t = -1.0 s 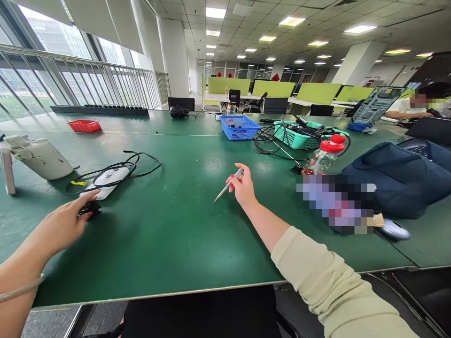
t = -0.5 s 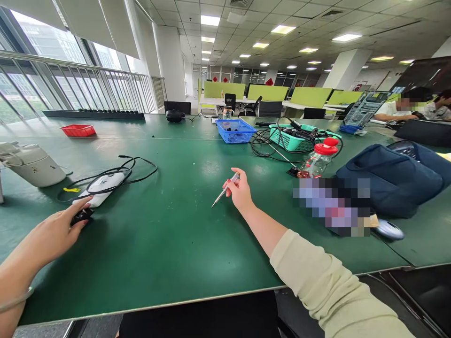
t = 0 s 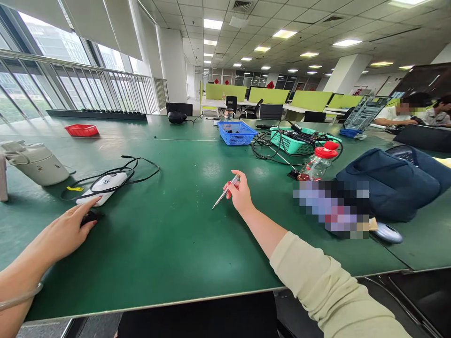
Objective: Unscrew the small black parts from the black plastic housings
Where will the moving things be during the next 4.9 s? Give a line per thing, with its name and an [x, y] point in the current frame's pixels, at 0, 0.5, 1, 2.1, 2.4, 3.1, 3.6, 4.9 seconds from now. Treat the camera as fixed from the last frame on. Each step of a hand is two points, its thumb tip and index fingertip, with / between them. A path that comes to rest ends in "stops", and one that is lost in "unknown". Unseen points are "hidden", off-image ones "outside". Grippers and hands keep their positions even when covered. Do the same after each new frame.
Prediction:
silver precision screwdriver: [225, 192] [227, 190] [236, 196] [231, 199] [233, 191] stops
black plastic housing: [89, 219] [161, 207] [209, 202] stops
left hand: [97, 212]/[99, 195] [160, 211]/[168, 193] [211, 207]/[213, 190] [210, 207]/[213, 198] [210, 207]/[214, 198] [211, 205]/[215, 198] [212, 205]/[214, 198] [205, 207]/[215, 196]
right hand: [227, 181]/[231, 173] [226, 178]/[232, 173] [243, 166]/[240, 184] [218, 193]/[227, 204] [229, 179]/[231, 196] [231, 172]/[234, 187] [233, 171]/[228, 185] [229, 176]/[233, 185]

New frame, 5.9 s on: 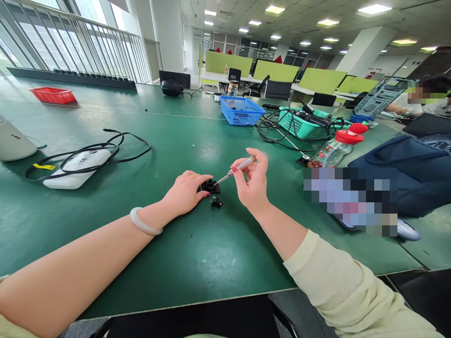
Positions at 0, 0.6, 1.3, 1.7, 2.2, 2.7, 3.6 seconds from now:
silver precision screwdriver: [235, 169] [228, 176] [227, 173] [223, 177] [226, 176] [243, 169] [246, 165]
black plastic housing: [209, 187] [209, 187] [209, 187] [211, 187] [212, 186] [211, 187] [199, 200]
thin black plastic frame piece: hidden hidden hidden hidden [207, 185] [203, 174] hidden
left hand: [208, 192]/[212, 178] [208, 192]/[212, 178] [205, 191]/[212, 178] [205, 192]/[212, 179] [203, 188]/[213, 180] [193, 179]/[205, 168] [210, 208]/[207, 210]
right hand: [233, 167]/[243, 151] [227, 173]/[229, 160] [229, 171]/[226, 155] [223, 176]/[223, 163] [229, 175]/[228, 166] [245, 169]/[251, 156] [255, 159]/[262, 148]

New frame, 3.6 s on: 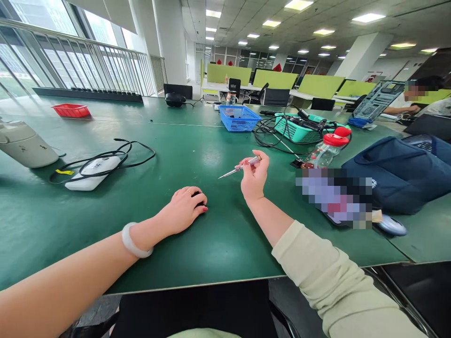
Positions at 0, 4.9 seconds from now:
right hand: [247, 162]/[252, 152] [236, 164]/[239, 154]

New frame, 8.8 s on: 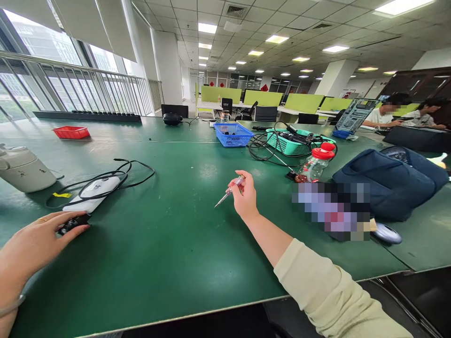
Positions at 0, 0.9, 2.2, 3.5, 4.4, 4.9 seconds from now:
black plastic housing: [74, 223] [118, 214] [204, 211] stops
left hand: [83, 218]/[84, 211] [121, 211]/[123, 202] [208, 218]/[210, 208] stops
right hand: [232, 183]/[235, 174] [227, 184]/[233, 173] [227, 189]/[228, 203] [231, 178]/[229, 197] [227, 171]/[229, 190] [226, 173]/[227, 193]

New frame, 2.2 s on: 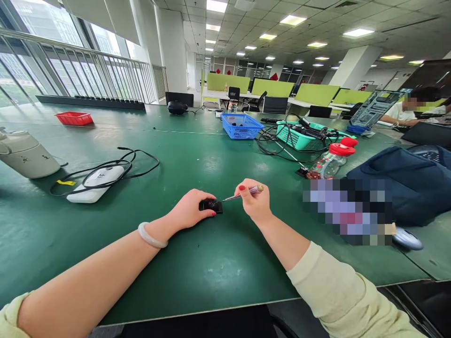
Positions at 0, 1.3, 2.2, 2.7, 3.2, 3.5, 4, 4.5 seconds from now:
silver precision screwdriver: [242, 194] [240, 190] [235, 189] [237, 186] [238, 187] stops
right hand: [239, 184]/[237, 199] [242, 173]/[237, 192] [236, 165]/[236, 184] [236, 166]/[236, 188] [246, 162]/[238, 185] [243, 163]/[238, 186] [236, 169]/[238, 185] [232, 170]/[237, 186]

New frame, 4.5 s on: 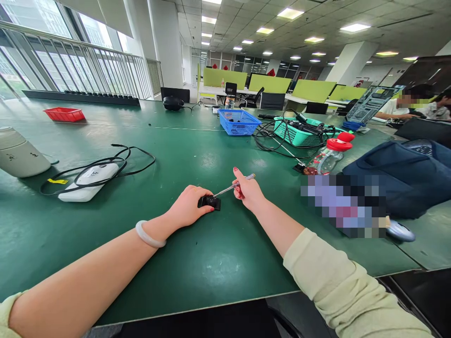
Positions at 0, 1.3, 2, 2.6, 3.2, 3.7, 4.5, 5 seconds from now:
silver precision screwdriver: [234, 186] [235, 179] [227, 183] [220, 185] [225, 184] [231, 186] [232, 181] [228, 182]
right hand: [230, 165]/[235, 181] [235, 171]/[231, 178] [226, 182]/[224, 166] [218, 188]/[212, 178] [221, 182]/[225, 173] [231, 181]/[232, 173] [224, 182]/[231, 173] [224, 180]/[229, 168]

